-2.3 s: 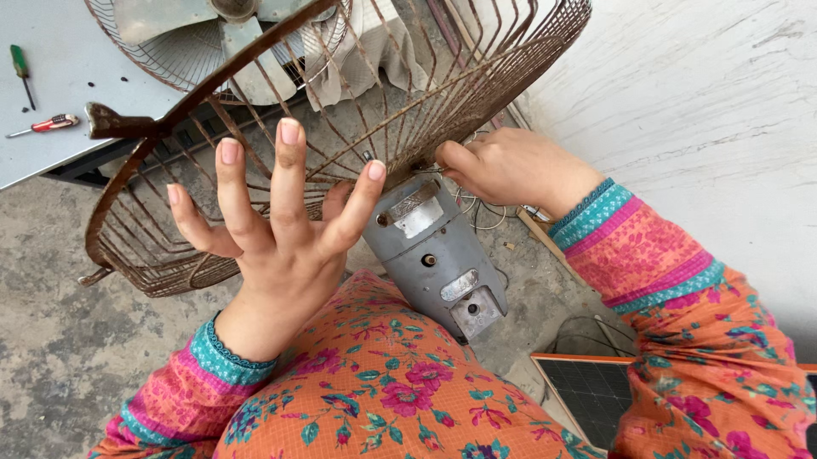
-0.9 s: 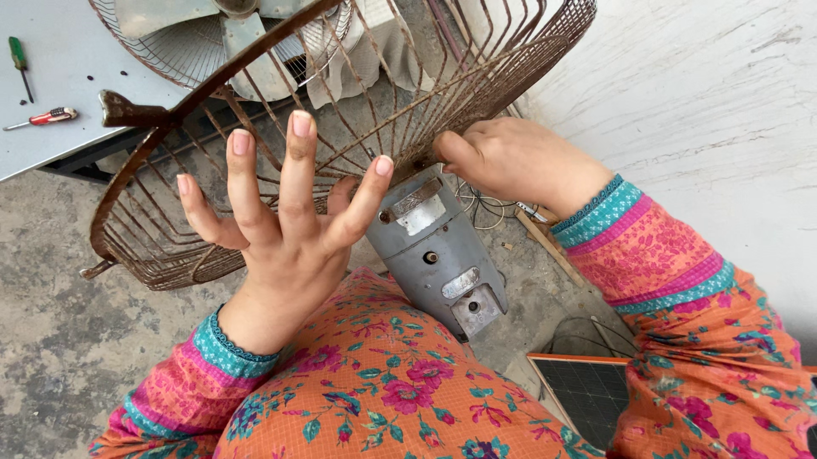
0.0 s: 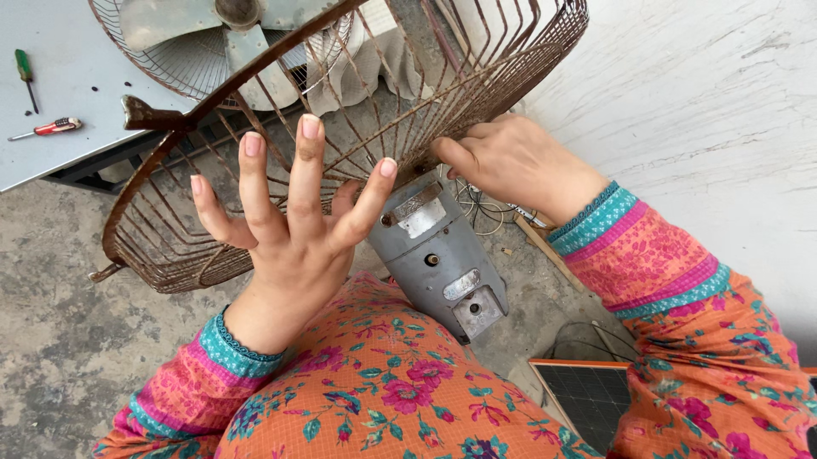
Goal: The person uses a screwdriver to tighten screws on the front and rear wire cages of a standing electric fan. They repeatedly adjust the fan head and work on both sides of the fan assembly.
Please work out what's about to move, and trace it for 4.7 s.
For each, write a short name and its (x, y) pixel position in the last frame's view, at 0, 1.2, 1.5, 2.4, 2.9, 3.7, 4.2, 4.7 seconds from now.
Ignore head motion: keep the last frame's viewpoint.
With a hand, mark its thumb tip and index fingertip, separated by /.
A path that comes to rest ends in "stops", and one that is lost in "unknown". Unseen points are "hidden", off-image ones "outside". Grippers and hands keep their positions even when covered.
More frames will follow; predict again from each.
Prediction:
right hand: (465, 158)/(450, 144) (464, 174)/(439, 159) (449, 174)/(455, 141) (479, 166)/(467, 122) (478, 162)/(471, 131) (476, 153)/(449, 128) (474, 162)/(436, 143) (474, 155)/(449, 132)

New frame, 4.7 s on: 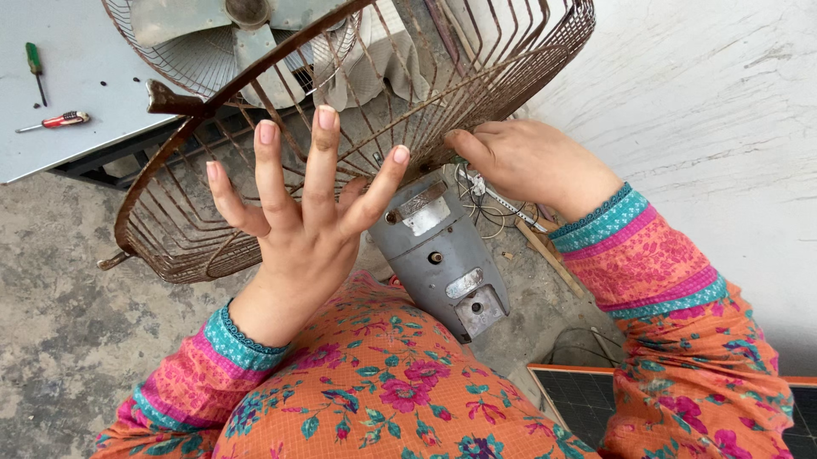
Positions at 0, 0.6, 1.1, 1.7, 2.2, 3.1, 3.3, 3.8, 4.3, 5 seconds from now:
standing fan with rusty wire cage and grey motor: (405, 170) (404, 168) (402, 166) (404, 165) (404, 167) (404, 168) (405, 167) (412, 163) stops
left hand: (359, 185)/(394, 147) (356, 181)/(394, 144) (355, 182)/(391, 146) (350, 181)/(392, 145) (360, 183)/(392, 151) (357, 182)/(393, 149) (353, 182)/(391, 154) (361, 196)/(394, 153) (342, 203)/(394, 176) (340, 205)/(392, 177)
right hand: (480, 158)/(456, 135) (458, 169)/(453, 160) (480, 151)/(458, 133) (480, 155)/(456, 134) (472, 156)/(455, 141) (475, 156)/(460, 141) stops

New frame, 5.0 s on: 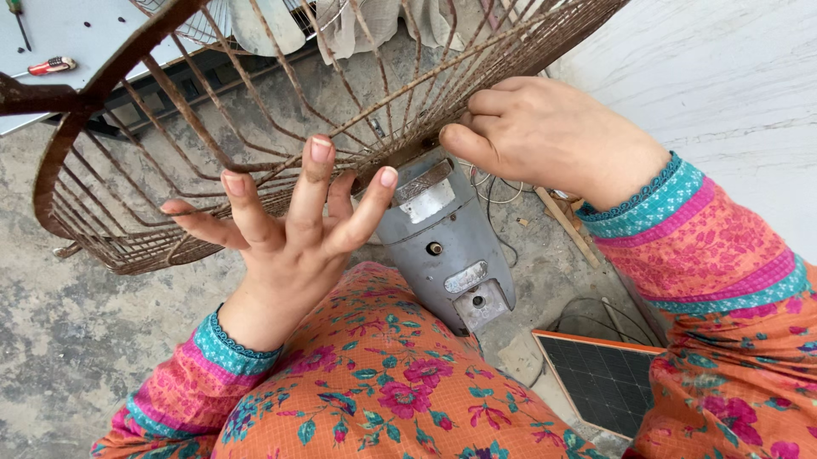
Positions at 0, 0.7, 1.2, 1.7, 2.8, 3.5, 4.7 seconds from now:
standing fan with rusty wire cage and grey motor: (400, 153) (392, 159) (387, 162) (382, 162) stops
right hand: (480, 147)/(465, 132) (469, 152)/(461, 134) (458, 157)/(455, 147) (462, 151)/(444, 136) (454, 164)/(449, 151) (473, 155)/(455, 138) (450, 174)/(454, 129)

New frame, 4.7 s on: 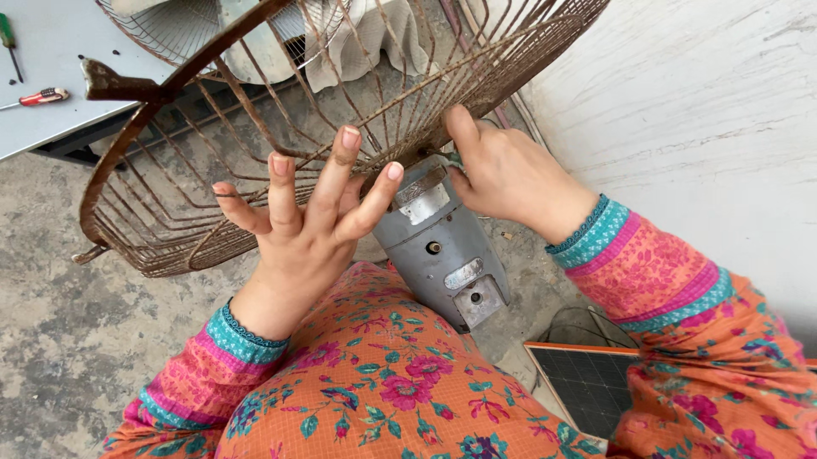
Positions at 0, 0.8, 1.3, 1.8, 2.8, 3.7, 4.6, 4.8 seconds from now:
dark green-handled screwdriver: (449, 156) (466, 159) (485, 153) (485, 152) (471, 149) (475, 153) (466, 146) (467, 149)
right hand: (457, 169)/(461, 126) (456, 166)/(463, 129) (479, 164)/(498, 119) (477, 165)/(496, 120) (459, 149)/(484, 116) (470, 161)/(485, 125) (457, 149)/(478, 115) (456, 146)/(479, 109)

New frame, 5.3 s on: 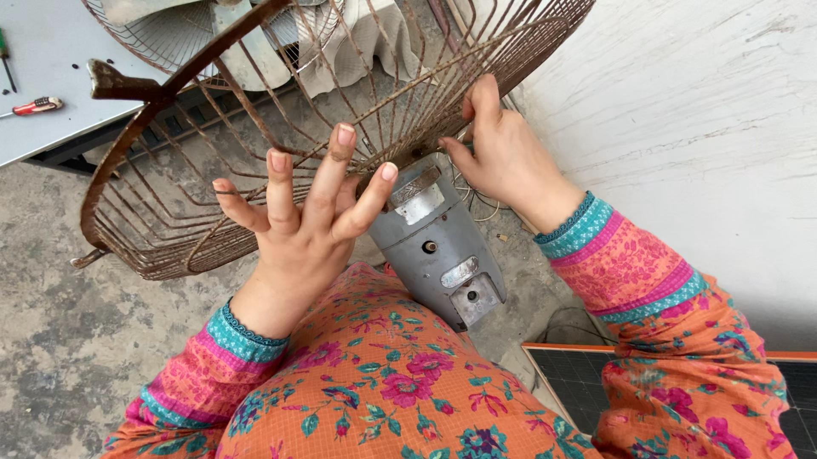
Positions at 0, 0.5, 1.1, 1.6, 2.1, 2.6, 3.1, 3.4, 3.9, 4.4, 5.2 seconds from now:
standing fan with rusty wire cage and grey motor: (393, 157) (401, 155) (435, 177) stops
dark green-handled screwdriver: (457, 144) (540, 176) (571, 267) (537, 263) (258, 330) outside (14, 53) (23, 20) outside outside (77, 207)
small dark screw: (74, 66) (74, 66) (74, 66) (74, 66) (74, 66) (74, 66) (74, 66) (74, 66) (74, 66) outside (90, 186)
left hand: (332, 191)/(383, 170) (341, 204)/(400, 206) (410, 278)/(436, 292) (291, 274)/(219, 289) (32, 275)/outside outside outside outside outside outside outside
right hand: (447, 140)/(474, 103) (523, 160)/(582, 137) (558, 250)/(634, 277) (540, 270)/(608, 285) (238, 361)/(353, 387) outside outside/(14, 41) (16, 41)/(15, 6) (59, 5)/outside (58, 6)/outside (51, 192)/(78, 171)

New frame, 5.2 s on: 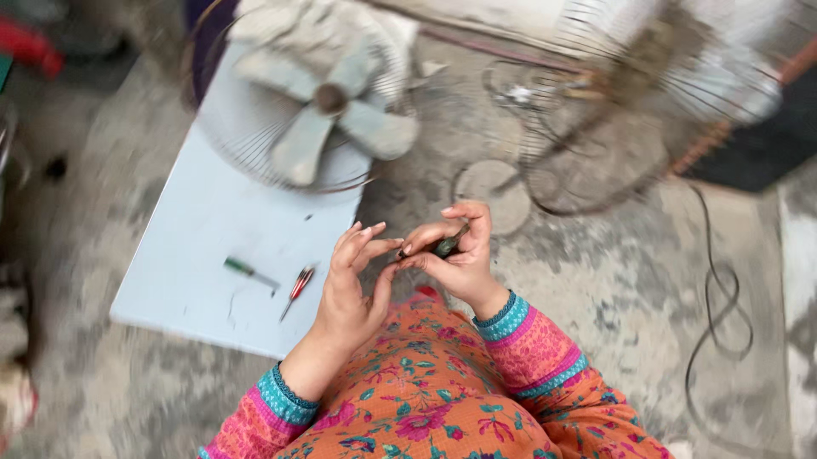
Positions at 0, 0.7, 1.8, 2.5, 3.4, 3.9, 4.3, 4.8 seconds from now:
standing fan with rusty wire cage and grey motor: (664, 77) (664, 77) (658, 26) (650, 6) stops
dark green-handled screwdriver: (449, 242) (733, 283) (653, 118) (613, 89) (613, 89) (619, 80) (620, 80) (613, 81)
small dark screw: (400, 255) (588, 243) (547, 124) hidden hidden hidden hidden hidden
left hand: (391, 265)/(368, 232) (637, 260)/(641, 206) (626, 135)/(636, 58) (622, 116)/(673, 86) (630, 110)/(664, 78) (630, 115)/(657, 82) stops
right hand: (414, 255)/(445, 212) (683, 266)/(746, 253) (619, 104)/(661, 97) (584, 77)/(619, 70) (587, 74)/(622, 75) (592, 71)/(628, 68) (592, 69)/(624, 73) (590, 68)/(621, 75)

